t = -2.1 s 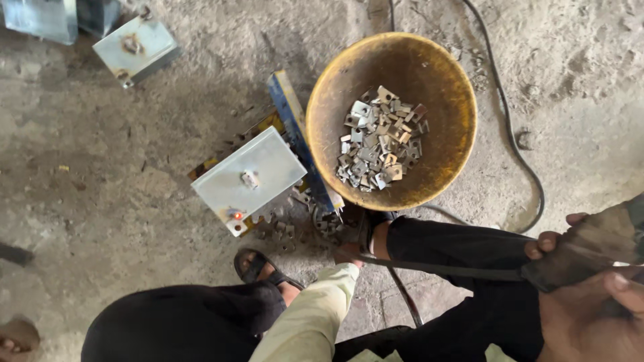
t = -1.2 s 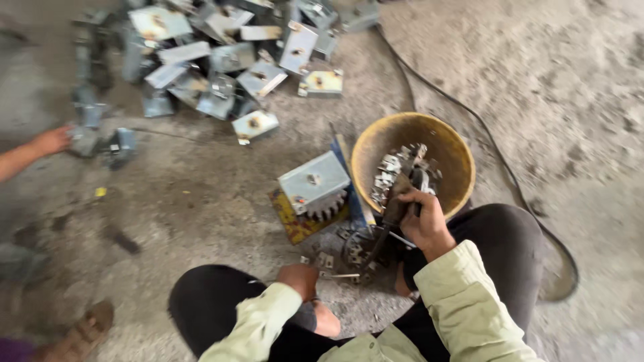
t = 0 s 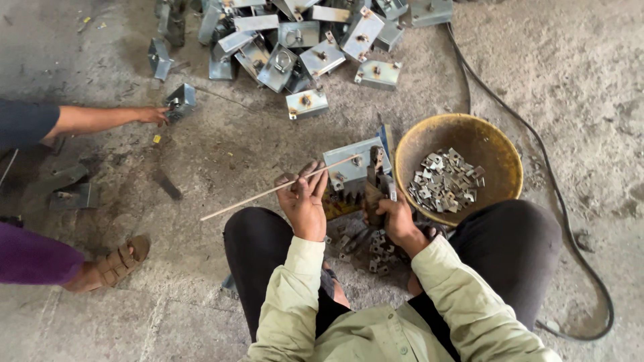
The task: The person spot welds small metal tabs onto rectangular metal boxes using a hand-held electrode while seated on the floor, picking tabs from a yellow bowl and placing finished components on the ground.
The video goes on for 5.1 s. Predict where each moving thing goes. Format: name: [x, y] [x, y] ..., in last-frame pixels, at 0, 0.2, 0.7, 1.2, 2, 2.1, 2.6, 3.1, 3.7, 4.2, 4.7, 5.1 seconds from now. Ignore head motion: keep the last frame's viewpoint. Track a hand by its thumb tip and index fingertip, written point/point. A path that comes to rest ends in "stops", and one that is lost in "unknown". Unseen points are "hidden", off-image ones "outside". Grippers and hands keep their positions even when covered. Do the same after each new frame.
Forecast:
welding electrode holder: [377, 184] [378, 181] [375, 181] [393, 173] [465, 173] [475, 179] [490, 182] [486, 179] [442, 262] [441, 259] [491, 245] [409, 280]
thin welding rod: [280, 187] [278, 185] [270, 185] [307, 158] [434, 107] [430, 96] [451, 90] [464, 121] [407, 203] [415, 208] [442, 195] [382, 214]
left hand: [302, 180]/[296, 178] [302, 178]/[298, 177] [303, 173]/[297, 172] [314, 170]/[305, 160] [326, 141]/[319, 131] [329, 143]/[324, 146] [328, 177]/[334, 185] [349, 181]/[349, 175] [349, 182]/[349, 182] [350, 182]/[349, 178] [351, 184]/[352, 181] [352, 184]/[354, 183]
right hand: [382, 208]/[372, 192] [383, 208]/[369, 191] [380, 206]/[368, 187] [386, 197]/[389, 169] [446, 179]/[457, 169] [461, 180]/[468, 173] [486, 180]/[476, 176] [473, 184]/[488, 169] [421, 276]/[459, 243] [422, 271]/[455, 239] [464, 254]/[501, 238] [413, 294]/[415, 263]

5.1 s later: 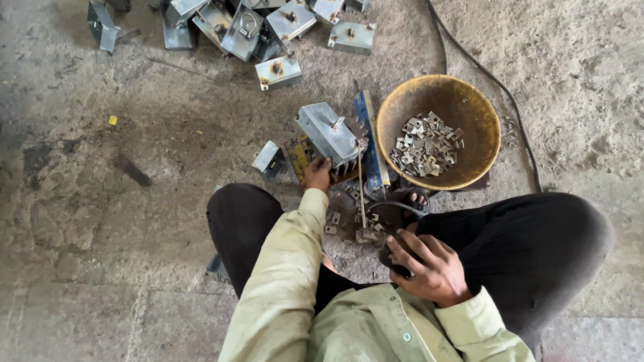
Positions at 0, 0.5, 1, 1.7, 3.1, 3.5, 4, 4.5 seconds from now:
welding electrode holder: [392, 251] [473, 218] [424, 227] [425, 223] [448, 211] [512, 124] [549, 129] [584, 140]
thin welding rod: [361, 188] [435, 153] [390, 172] [394, 168] hidden [483, 71] [493, 60] [544, 59]
left hand: [329, 159]/[331, 157] [325, 157]/[326, 154] [326, 157]/[327, 153] [328, 156]/[329, 154] [329, 155]/[328, 152] [339, 144]/[339, 142] [356, 143]/[364, 153] [429, 169]/[429, 159]
right hand: [397, 264]/[398, 235] [443, 229]/[492, 204] [408, 242]/[439, 205] [411, 240]/[442, 203] [427, 227]/[468, 190] [474, 153]/[538, 115] [511, 148]/[568, 121] [546, 148]/[609, 134]

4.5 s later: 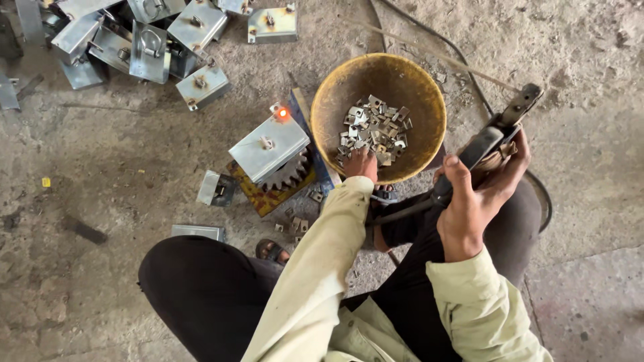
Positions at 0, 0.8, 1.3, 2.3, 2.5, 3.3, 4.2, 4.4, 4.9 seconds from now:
welding electrode holder: [491, 143] [333, 193] [317, 199] [337, 246] [337, 251] [334, 247] [333, 240] [337, 234] [346, 228]
thin welding rod: [431, 56] [327, 121] [275, 153] [273, 204] [272, 208] [274, 210] [276, 203] [278, 202] [287, 186]
left hand: [375, 164]/[374, 152] [251, 191]/[243, 190] [249, 185]/[243, 186] [260, 188]/[262, 187] [255, 191]/[257, 191] [254, 190]/[256, 189] [255, 188]/[256, 190] [256, 185]/[257, 186] [257, 182]/[261, 185]
right hand: [454, 159]/[516, 130] [316, 215]/[347, 167] [306, 216]/[320, 170] [325, 269]/[345, 220] [327, 273]/[342, 222] [325, 272]/[340, 221] [322, 269]/[339, 221] [325, 265]/[346, 215] [328, 257]/[351, 211]

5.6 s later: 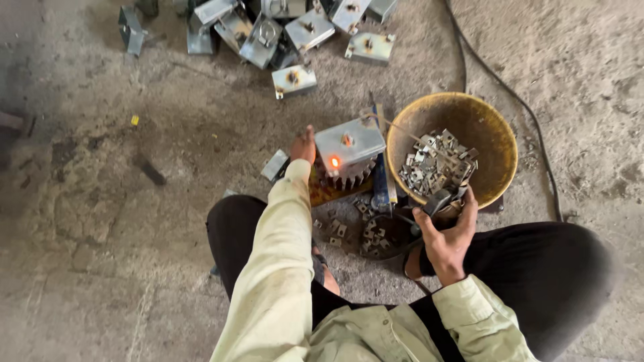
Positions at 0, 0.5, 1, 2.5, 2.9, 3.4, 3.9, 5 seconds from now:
welding electrode holder: [446, 198] [451, 194] [442, 216] [423, 222] [422, 222] [423, 218] [466, 201] [470, 195]
thin welding rod: [413, 138] [422, 140] [405, 156] hidden hidden hidden [432, 143] [426, 142]
rectangular metal box: [349, 144] [358, 170] [327, 140] [334, 132] [332, 133] [333, 129] [329, 142] hidden
left hand: [312, 127]/[309, 138] [346, 185]/[350, 182] [319, 162]/[316, 153] [324, 161]/[320, 152] [323, 158]/[318, 149] [322, 159]/[315, 151] [338, 159]/[338, 158] [239, 48]/[216, 33]
right hand: [418, 211]/[462, 181] [422, 206]/[467, 177] [419, 232]/[468, 201] [405, 241]/[432, 206] [404, 239]/[430, 202] [407, 235]/[433, 208] [436, 219]/[486, 197] [442, 213]/[489, 193]

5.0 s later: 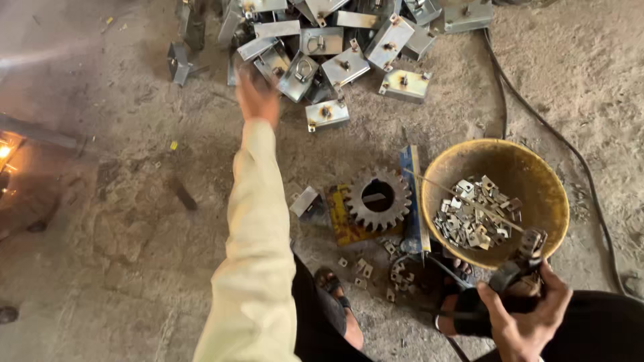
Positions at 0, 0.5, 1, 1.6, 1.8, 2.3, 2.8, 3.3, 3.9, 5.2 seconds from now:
welding electrode holder: [516, 267] [505, 261] [521, 271] [554, 278] [582, 282] [642, 298] [533, 278] [454, 300] [454, 309] [440, 298]
thin welding rod: [466, 201] [449, 193] [475, 202] [510, 200] [546, 201] [623, 203] [507, 216] [407, 224] [404, 238] [389, 239]
rectangular metal box: [307, 203] [311, 193] [285, 164] [379, 191] [375, 186] stops
left hand: [273, 86]/[251, 71] [302, 190]/[305, 191] [278, 162]/[271, 163] [353, 193]/[344, 185] [348, 192]/[342, 182] [450, 224]/[450, 216] [396, 220]/[390, 219] [347, 212]/[346, 214] stops
right hand: [483, 284]/[540, 269] [476, 277]/[528, 259] [491, 282]/[546, 267] [514, 288]/[580, 279] [536, 288]/[611, 288] [588, 295]/outside [498, 289]/[563, 275] [429, 305]/[477, 284] [428, 322]/[442, 319] [422, 315]/[455, 278]

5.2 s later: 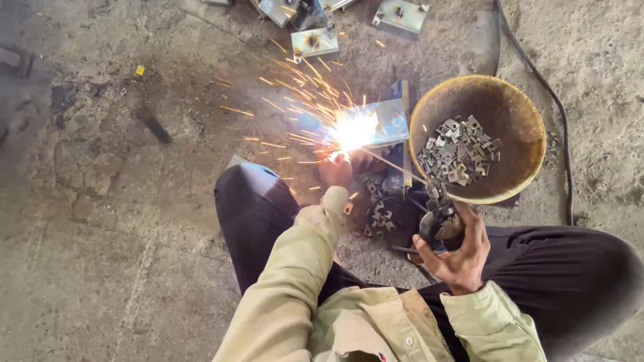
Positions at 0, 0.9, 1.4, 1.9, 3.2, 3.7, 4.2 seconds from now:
welding electrode holder: [439, 218] [450, 215] [502, 213] [533, 207] [448, 215] [451, 212] [452, 208]
thin welding rod: [392, 164] [404, 157] [460, 142] [487, 132] [416, 157] [424, 155] hidden
rectangular metal box: [373, 125] [373, 125] [372, 129] [361, 147] [352, 113] [350, 109] [351, 106]
left hand: [340, 154]/[337, 153] [343, 151]/[343, 155] [336, 141]/[327, 142] [334, 151]/[337, 158] [342, 139]/[341, 135] [343, 140]/[338, 133] [347, 139]/[336, 131]
right hand: [419, 236]/[455, 199] [423, 233]/[457, 199] [466, 228]/[525, 207] [495, 223]/[560, 206] [429, 227]/[466, 192] [432, 228]/[470, 193] [433, 225]/[472, 190]

